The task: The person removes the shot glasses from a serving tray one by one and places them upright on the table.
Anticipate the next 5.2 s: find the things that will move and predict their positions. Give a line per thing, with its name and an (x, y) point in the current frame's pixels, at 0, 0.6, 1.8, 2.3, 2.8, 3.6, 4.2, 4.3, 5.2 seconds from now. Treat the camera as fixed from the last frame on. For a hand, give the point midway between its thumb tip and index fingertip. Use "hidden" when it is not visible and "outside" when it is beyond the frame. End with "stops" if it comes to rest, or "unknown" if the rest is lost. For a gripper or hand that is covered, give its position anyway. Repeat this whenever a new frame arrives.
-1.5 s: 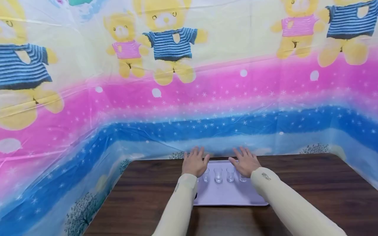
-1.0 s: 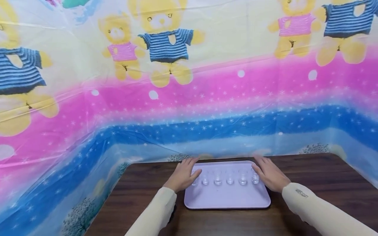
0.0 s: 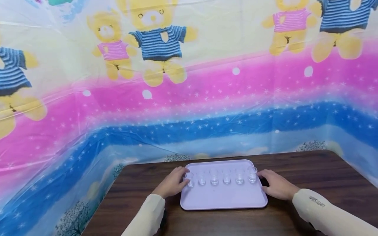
clear shot glass: (189, 180) (187, 174) (173, 165) stops
clear shot glass: (201, 178) (201, 178) (201, 178) (201, 178) (201, 178) (201, 178) (201, 178) (201, 178) (187, 173)
left hand: (186, 174) (184, 168) (171, 160) (170, 157) (183, 163) (197, 171) (197, 171) (197, 171) (183, 166)

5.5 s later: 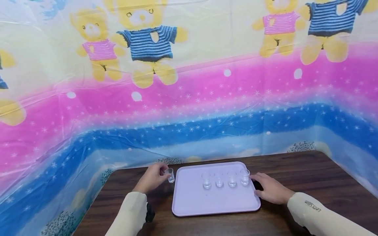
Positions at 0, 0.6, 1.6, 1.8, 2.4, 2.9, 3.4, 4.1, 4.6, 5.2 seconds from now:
clear shot glass: (169, 175) (162, 179) (164, 177) stops
clear shot glass: (207, 182) (207, 182) (207, 182) (207, 182) (207, 182) (207, 182) (207, 182) (207, 181) (206, 180) (191, 179)
left hand: (168, 170) (159, 173) (161, 169) (164, 166) (186, 168) (200, 172) (202, 173) (203, 174) (201, 173) (187, 171)

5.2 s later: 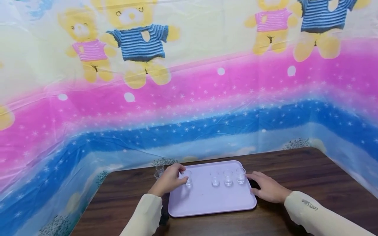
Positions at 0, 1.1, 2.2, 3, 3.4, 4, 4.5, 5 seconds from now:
clear shot glass: (187, 180) (158, 186) stops
left hand: (183, 172) (154, 179) (161, 172) (180, 170) (190, 170) (207, 170) (210, 172) (211, 173)

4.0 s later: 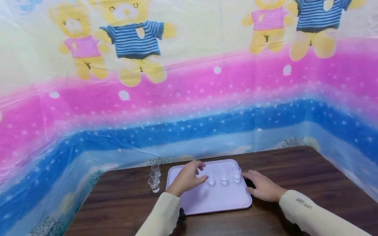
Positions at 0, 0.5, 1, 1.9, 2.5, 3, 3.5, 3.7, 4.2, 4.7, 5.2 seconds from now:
clear shot glass: (211, 179) (211, 179) (211, 179) (211, 180) (206, 177) (185, 177) (172, 185) (166, 187) (157, 192) (152, 196) (151, 195)
left hand: (203, 169) (206, 171) (207, 172) (208, 173) (201, 169) (181, 170) (168, 178) (162, 180) (153, 185) (149, 188) (149, 185)

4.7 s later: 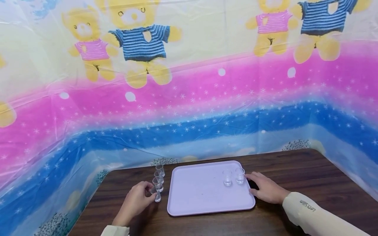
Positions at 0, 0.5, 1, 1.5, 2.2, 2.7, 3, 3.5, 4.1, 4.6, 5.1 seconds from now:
clear shot glass: (227, 179) (227, 179) (227, 179) (227, 179) (227, 179) (227, 179) (227, 179) (226, 178) (217, 177) (203, 176) (189, 180)
left hand: (153, 187) (153, 184) (171, 180) (187, 180) (206, 175) (221, 171) (223, 171) (222, 172) (213, 170) (200, 169) (186, 174)

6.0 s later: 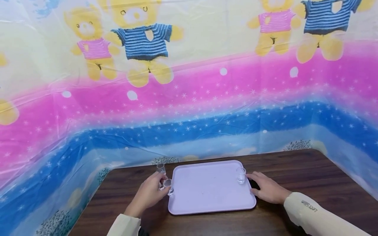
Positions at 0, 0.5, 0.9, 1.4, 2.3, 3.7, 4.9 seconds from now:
clear shot glass: (169, 187) (157, 197) (154, 201) (155, 203) hidden (155, 203) (155, 203)
left hand: (166, 181) (155, 188) (153, 193) (153, 194) (176, 180) (236, 169) (236, 169)

